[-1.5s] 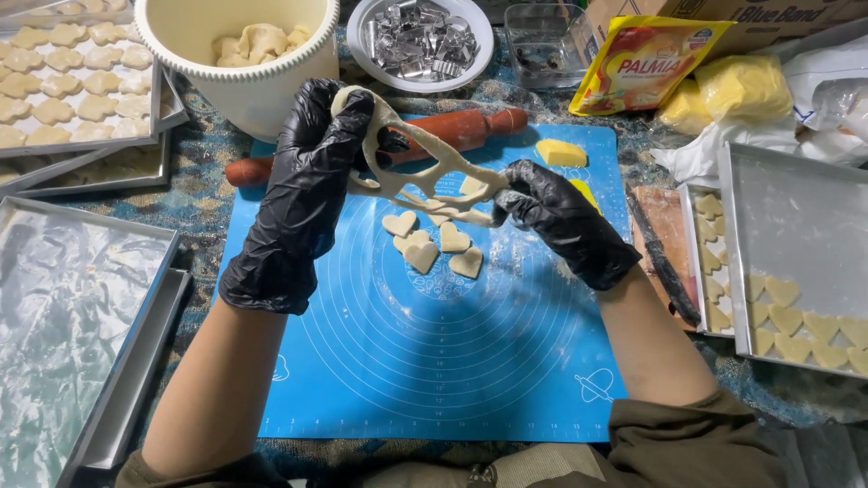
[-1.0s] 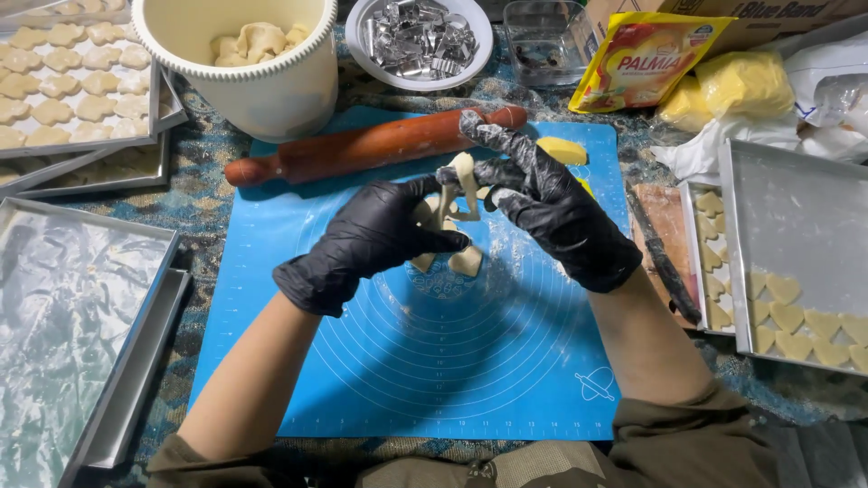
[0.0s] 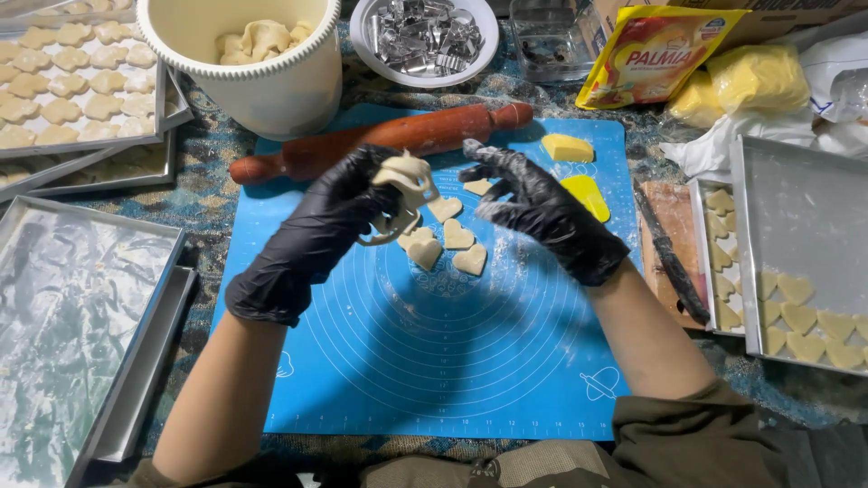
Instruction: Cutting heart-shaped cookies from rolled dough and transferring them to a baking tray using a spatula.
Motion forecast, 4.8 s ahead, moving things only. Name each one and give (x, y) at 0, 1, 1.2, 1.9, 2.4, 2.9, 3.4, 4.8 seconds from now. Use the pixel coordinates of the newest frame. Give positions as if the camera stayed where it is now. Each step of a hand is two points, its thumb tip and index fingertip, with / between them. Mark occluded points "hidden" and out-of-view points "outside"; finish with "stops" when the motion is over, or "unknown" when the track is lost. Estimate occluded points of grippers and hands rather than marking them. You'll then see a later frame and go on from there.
leftover dough scrap: (403, 187) (404, 179) (391, 179) (420, 196) (449, 221) (442, 219) (436, 214) (453, 206)
left hand: (406, 185)/(411, 159) (394, 128)/(380, 70) (347, 106)/(312, 72) (377, 181)/(378, 163) (453, 242)/(444, 163) (447, 215)/(434, 162) (427, 165)/(427, 127) (427, 223)/(412, 166)
right hand: (475, 224)/(468, 150) (443, 218)/(432, 204) (470, 184)/(465, 182) (477, 208)/(469, 181) (473, 240)/(464, 205) (462, 222)/(471, 173) (450, 237)/(453, 178) (475, 179)/(467, 172)

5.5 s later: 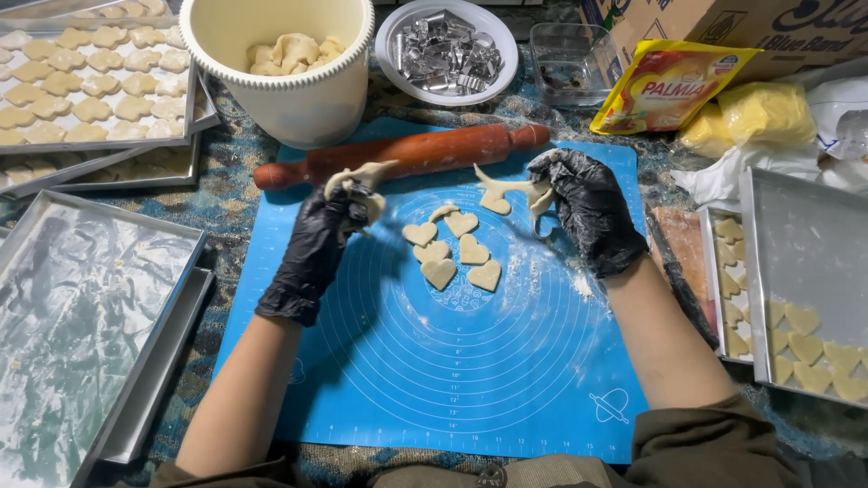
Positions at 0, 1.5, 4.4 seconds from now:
leftover dough scrap: (359, 187) (415, 206) (348, 225)
metal baking tray partly filled with hearts: (819, 285) (819, 285) (846, 240)
left hand: (352, 184)/(364, 178) (415, 227)/(411, 212) (350, 230)/(338, 226)
right hand: (538, 167)/(527, 160) (640, 223)/(617, 204) outside

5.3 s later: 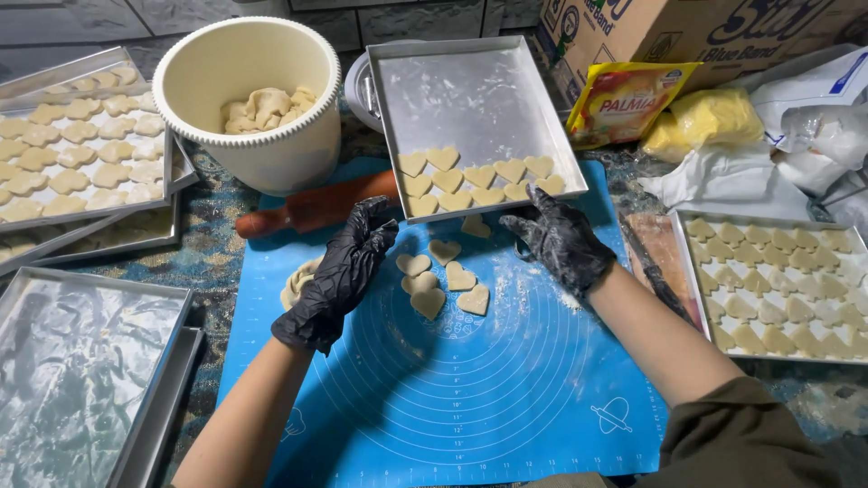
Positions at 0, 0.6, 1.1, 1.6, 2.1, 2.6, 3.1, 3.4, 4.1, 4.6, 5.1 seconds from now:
yellow spatula: (581, 249) (581, 249) (605, 263) (492, 242) (555, 284) (616, 343) (606, 286) (601, 276) (569, 189) (516, 153) (518, 140)
heart-shaped dough cookie: (475, 226) (475, 226) (475, 226) (489, 248) (507, 273) (502, 265) (502, 265) (502, 265) (520, 172) (472, 151) (475, 159)
left hand: (396, 217)/(400, 206) (408, 208)/(404, 186) (343, 221)/(349, 199) (321, 228)/(337, 222) (322, 234)/(336, 228) (327, 239)/(339, 232) (331, 241)/(343, 233) (335, 240)/(345, 233) (338, 242)/(352, 235) (352, 250)/(356, 230) (350, 245)/(357, 235)
right hand: (514, 188)/(517, 193) (609, 294)/(605, 273) (615, 317)/(617, 286) (516, 260)/(513, 280) (606, 306)/(589, 286) (684, 369)/(679, 331) (660, 325)/(678, 319) (645, 304)/(647, 294) (608, 217)/(594, 186) (541, 170)/(534, 144) (562, 163)/(549, 139)

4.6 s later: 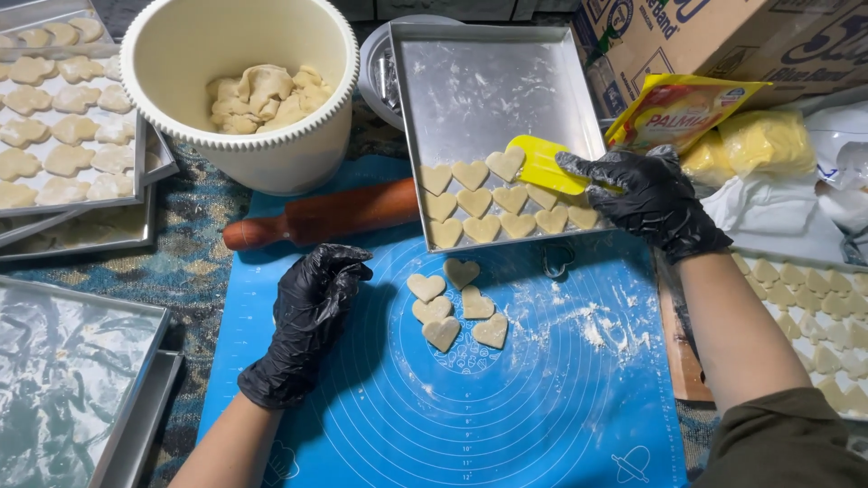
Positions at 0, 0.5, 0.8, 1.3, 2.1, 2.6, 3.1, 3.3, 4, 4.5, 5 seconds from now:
yellow spatula: (548, 164) (549, 147) (551, 138) (532, 169) (527, 149) (572, 204) (541, 319) (530, 323) (582, 157) (579, 123) (574, 133)
heart-shaped dough cookie: (490, 331) (490, 331) (490, 331) (490, 331) (490, 331) (490, 331) (490, 331) (491, 326) (548, 154) (539, 166) (539, 166)
right hand: (577, 188)/(572, 157) (598, 180)/(587, 151) (599, 180)/(585, 145) (584, 215)/(558, 168) (595, 149)/(603, 153) (630, 241)/(615, 200) (591, 341)/(584, 319) (584, 342)/(573, 302) (627, 180)/(623, 155) (638, 153)/(618, 124) (639, 162)/(620, 131)

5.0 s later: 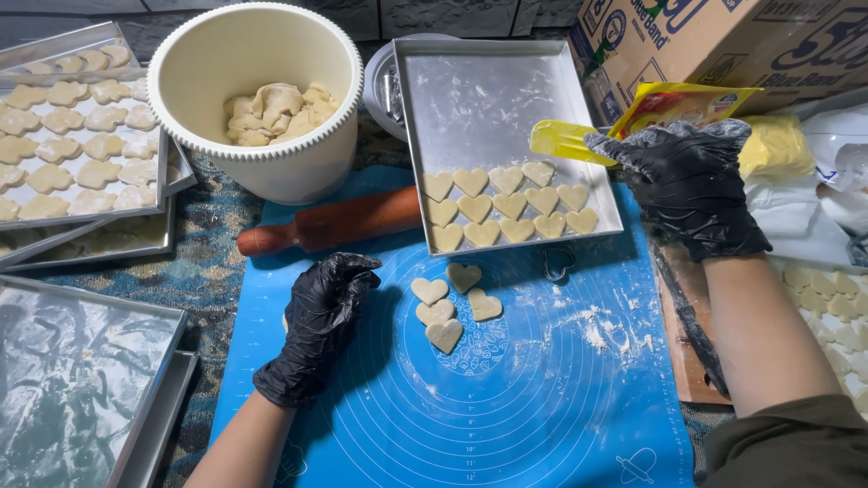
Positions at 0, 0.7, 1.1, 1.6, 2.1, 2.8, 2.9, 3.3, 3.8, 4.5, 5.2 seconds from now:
yellow spatula: (571, 142) (594, 177) (584, 153) (568, 149) (547, 323) (603, 263) (612, 264) (564, 273) (581, 304) (534, 307) (621, 181)
heart-shaped dough cookie: (484, 305) (484, 305) (484, 305) (484, 305) (484, 305) (566, 259) (576, 260) (519, 309) (519, 309) (494, 311) (581, 174)
right hand: (635, 168)/(615, 140) (636, 204)/(641, 175) (633, 185)/(615, 149) (629, 171)/(606, 149) (612, 349)/(601, 330) (655, 294)/(627, 271) (660, 287)/(631, 256) (632, 294)/(607, 280) (655, 338)/(649, 302) (579, 339)/(567, 303) (654, 209)/(666, 179)

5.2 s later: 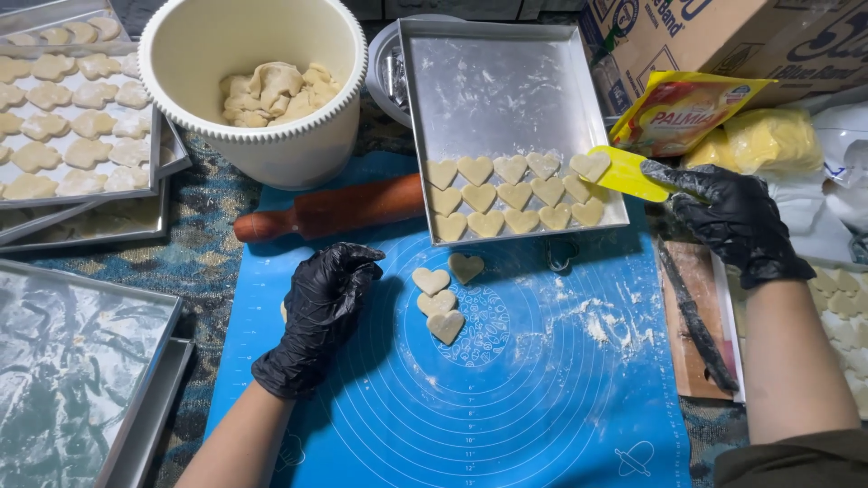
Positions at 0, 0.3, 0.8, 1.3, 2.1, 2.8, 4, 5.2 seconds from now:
yellow spatula: (628, 174) (617, 157) (615, 140) (600, 139) (596, 277) (500, 290) (501, 134) (461, 116)
heart-shaped dough cookie: (467, 267) (467, 267) (467, 267) (467, 267) (467, 267) (469, 286) (435, 148) (435, 148)
right hand: (661, 203)/(674, 173) (657, 180)/(659, 153) (655, 168)/(661, 142) (637, 176)/(645, 140) (654, 300)/(639, 277) (547, 314)/(536, 279) (536, 176)/(546, 150) (526, 139)/(515, 101)

